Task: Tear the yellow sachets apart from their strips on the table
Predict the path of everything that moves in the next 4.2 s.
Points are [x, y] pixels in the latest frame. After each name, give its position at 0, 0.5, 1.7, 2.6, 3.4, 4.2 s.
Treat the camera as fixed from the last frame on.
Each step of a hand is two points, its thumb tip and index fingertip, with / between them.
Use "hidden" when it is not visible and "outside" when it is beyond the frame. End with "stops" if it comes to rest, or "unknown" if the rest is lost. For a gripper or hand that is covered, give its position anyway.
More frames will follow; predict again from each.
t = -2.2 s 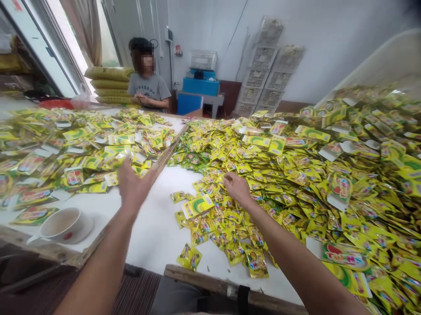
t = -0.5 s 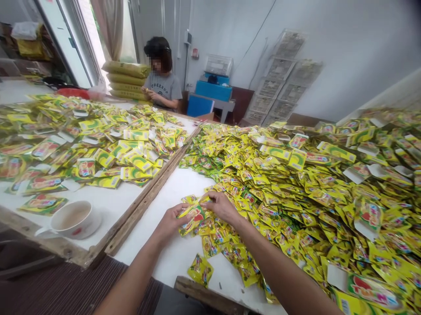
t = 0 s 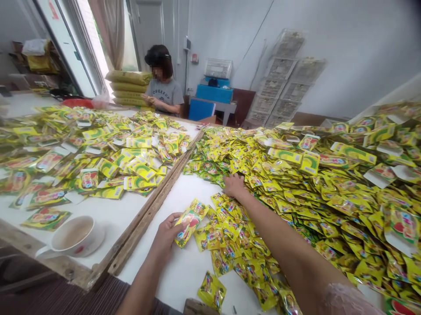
yellow printed carton: [188, 225] [187, 230] [205, 258] [216, 260] [217, 263] hidden
small green sachet: [224, 181] [224, 200] [238, 225] [228, 243] hidden hidden
left hand: [191, 223]/[186, 216] [188, 224]/[184, 221] [208, 250]/[202, 240] [217, 252]/[211, 242] [218, 256]/[213, 246] [189, 186]/[179, 172]
right hand: [222, 185]/[222, 178] [226, 196]/[219, 192] [239, 224]/[242, 220] [230, 241]/[231, 244] [226, 257]/[226, 238] [254, 204]/[244, 189]

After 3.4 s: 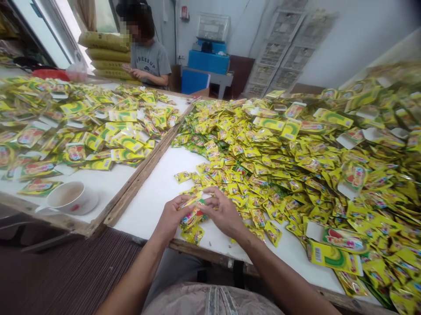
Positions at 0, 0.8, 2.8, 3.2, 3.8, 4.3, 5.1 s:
yellow printed carton: [291, 129] [291, 129] [291, 129] [293, 125] [225, 172] [234, 193] [235, 202]
small yellow sachet: hidden hidden [236, 181] [239, 180] [244, 178] [248, 177] [249, 186]
left hand: [195, 205]/[193, 201] [172, 154]/[163, 142] [233, 182]/[224, 178] [232, 180]/[229, 184] [233, 178]/[228, 176] [241, 195]/[235, 188] [241, 197]/[234, 187]
right hand: [201, 205]/[203, 193] [234, 169]/[227, 157] [235, 183]/[232, 184] [292, 124]/[298, 124] [231, 203]/[223, 195] [250, 179]/[250, 173] [250, 185]/[267, 192]

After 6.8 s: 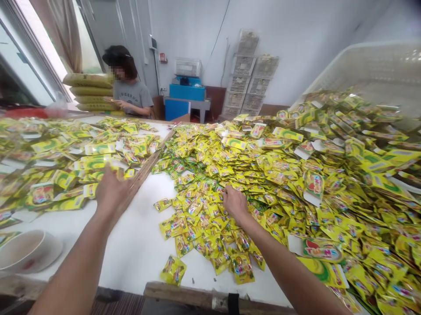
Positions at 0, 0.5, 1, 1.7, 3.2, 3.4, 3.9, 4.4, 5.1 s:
yellow printed carton: [115, 166] [83, 199] stops
yellow printed carton: [314, 186] [314, 186] [314, 186] [314, 186] [318, 186] [258, 191] [207, 224] [207, 224] [210, 229]
small green sachet: [222, 190] [223, 189] [225, 194] [219, 215] [324, 193] [274, 207] [237, 215] [235, 216] [229, 217]
small yellow sachet: hidden hidden [199, 188] [207, 216] hidden hidden hidden hidden hidden
left hand: [138, 179]/[120, 167] [186, 183]/[187, 180] [196, 186]/[194, 189] [216, 221]/[210, 218] [215, 215]/[212, 212] [212, 212]/[202, 197] [203, 221]/[200, 212] [200, 218]/[198, 212] [207, 222]/[209, 220]
right hand: [222, 194]/[221, 195] [220, 188]/[221, 191] [225, 193]/[225, 193] [217, 215]/[220, 203] [316, 186]/[318, 182] [267, 207]/[265, 202] [233, 216]/[231, 211] [232, 220]/[229, 216] [227, 220]/[231, 220]

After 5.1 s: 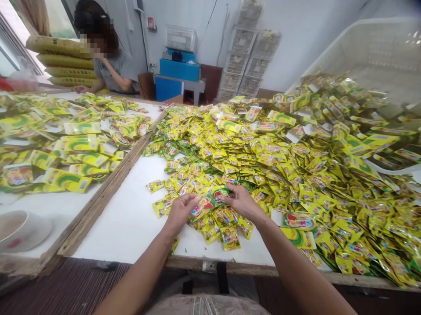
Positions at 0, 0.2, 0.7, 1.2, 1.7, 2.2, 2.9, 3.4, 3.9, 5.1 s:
yellow printed carton: [297, 220] [297, 220] [297, 220] [297, 220] [297, 220] [297, 220] [273, 216] [254, 211] [189, 193] [175, 193]
small green sachet: [221, 195] [223, 197] [220, 201] [213, 195] [208, 196] hidden hidden hidden hidden hidden
left hand: [200, 200]/[201, 199] [200, 200]/[200, 199] [201, 203]/[202, 202] [199, 200]/[199, 198] [196, 198]/[197, 198] [205, 208]/[205, 202] [181, 169]/[170, 160] [207, 197]/[203, 194] [191, 185]/[188, 184] [181, 187]/[179, 183]
right hand: [219, 198]/[222, 198] [221, 200]/[220, 199] [219, 200]/[221, 199] [210, 193]/[214, 198] [207, 197]/[209, 198] [205, 206]/[204, 203] [273, 226]/[282, 214] [262, 218]/[251, 203] [204, 191]/[200, 180] [197, 177]/[205, 172]

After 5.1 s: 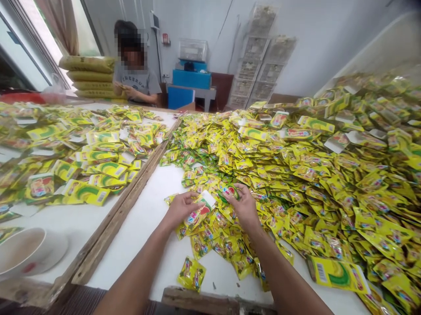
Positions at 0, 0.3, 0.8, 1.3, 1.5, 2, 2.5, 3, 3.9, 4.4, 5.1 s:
yellow printed carton: [199, 212] [204, 218] [203, 221] [204, 220] [204, 222] [193, 212] [199, 217] [204, 215] stops
small green sachet: [229, 193] [219, 207] [219, 211] [217, 212] hidden hidden hidden hidden hidden hidden hidden
small yellow sachet: hidden hidden hidden hidden hidden [217, 197] [217, 202] [214, 203] [212, 205] stops
left hand: [205, 204]/[201, 198] [209, 212]/[206, 205] [211, 215]/[208, 210] [209, 210]/[205, 205] [212, 214]/[208, 209] [199, 200]/[193, 198] [206, 207]/[203, 202] [209, 209]/[207, 202] stops
right hand: [224, 193]/[230, 186] [217, 206]/[212, 201] [215, 213]/[216, 210] [215, 206]/[214, 205] [213, 207]/[213, 199] [216, 200]/[216, 193] [213, 200]/[218, 199] [213, 201]/[214, 197] [213, 210]/[215, 198] [213, 207]/[216, 200] [213, 207]/[214, 203]

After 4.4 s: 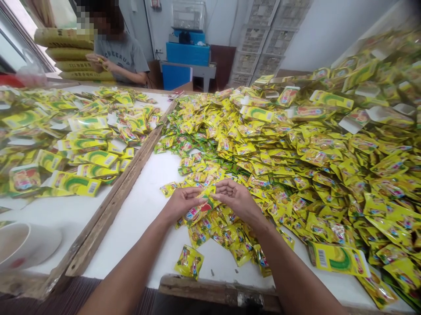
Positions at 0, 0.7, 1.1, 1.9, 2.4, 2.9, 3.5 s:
right hand: [211, 197]/[214, 189] [211, 196]/[212, 192] [211, 195]/[212, 190] [210, 193]/[213, 188] [205, 200]/[206, 190] [224, 180]/[222, 174] [227, 167]/[221, 168]

